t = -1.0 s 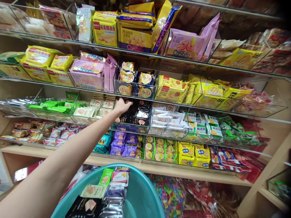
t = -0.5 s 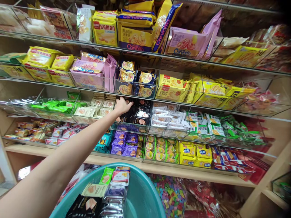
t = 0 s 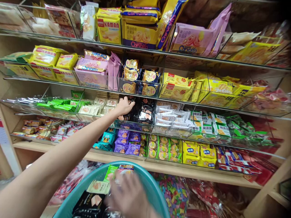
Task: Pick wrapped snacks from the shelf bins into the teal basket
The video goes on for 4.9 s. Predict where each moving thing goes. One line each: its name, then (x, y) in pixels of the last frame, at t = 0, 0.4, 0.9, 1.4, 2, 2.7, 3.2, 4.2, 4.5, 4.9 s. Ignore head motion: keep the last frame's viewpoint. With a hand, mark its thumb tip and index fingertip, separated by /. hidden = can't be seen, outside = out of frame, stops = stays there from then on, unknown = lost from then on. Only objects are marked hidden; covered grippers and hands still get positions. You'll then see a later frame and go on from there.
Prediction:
black snack packets: (130, 105) (127, 106) (130, 108) (130, 110) (130, 110) (130, 111) (130, 113) (141, 115) (142, 115) (144, 117)
right hand: (107, 199)/(108, 182) (138, 115)/(135, 110) (128, 113)/(129, 112) (130, 114)/(133, 109) (129, 118)/(133, 109) (130, 125)/(134, 108) (132, 126)/(134, 109) (138, 123)/(145, 114) (140, 124)/(147, 116) (144, 124)/(147, 115)

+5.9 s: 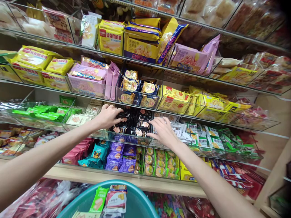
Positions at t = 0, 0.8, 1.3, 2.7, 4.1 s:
left hand: (122, 119)/(122, 112) (127, 116)/(125, 114) (125, 117)/(126, 114) (124, 120)/(127, 115) (145, 126)/(147, 122)
right hand: (148, 134)/(149, 124) (150, 136)/(151, 128) (151, 137)/(152, 128) (160, 141)/(160, 134) (166, 144)/(165, 138)

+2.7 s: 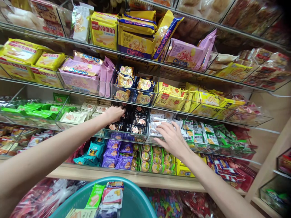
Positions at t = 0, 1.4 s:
left hand: (120, 117)/(123, 112) (141, 123)/(143, 120)
right hand: (156, 138)/(156, 131) (161, 141)/(160, 135)

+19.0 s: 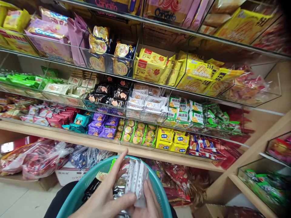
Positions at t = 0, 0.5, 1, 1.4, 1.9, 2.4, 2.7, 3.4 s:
stack of white snack packets: (135, 180) (139, 177) (142, 174) (160, 185) (152, 185) (147, 183) (146, 180) (146, 183)

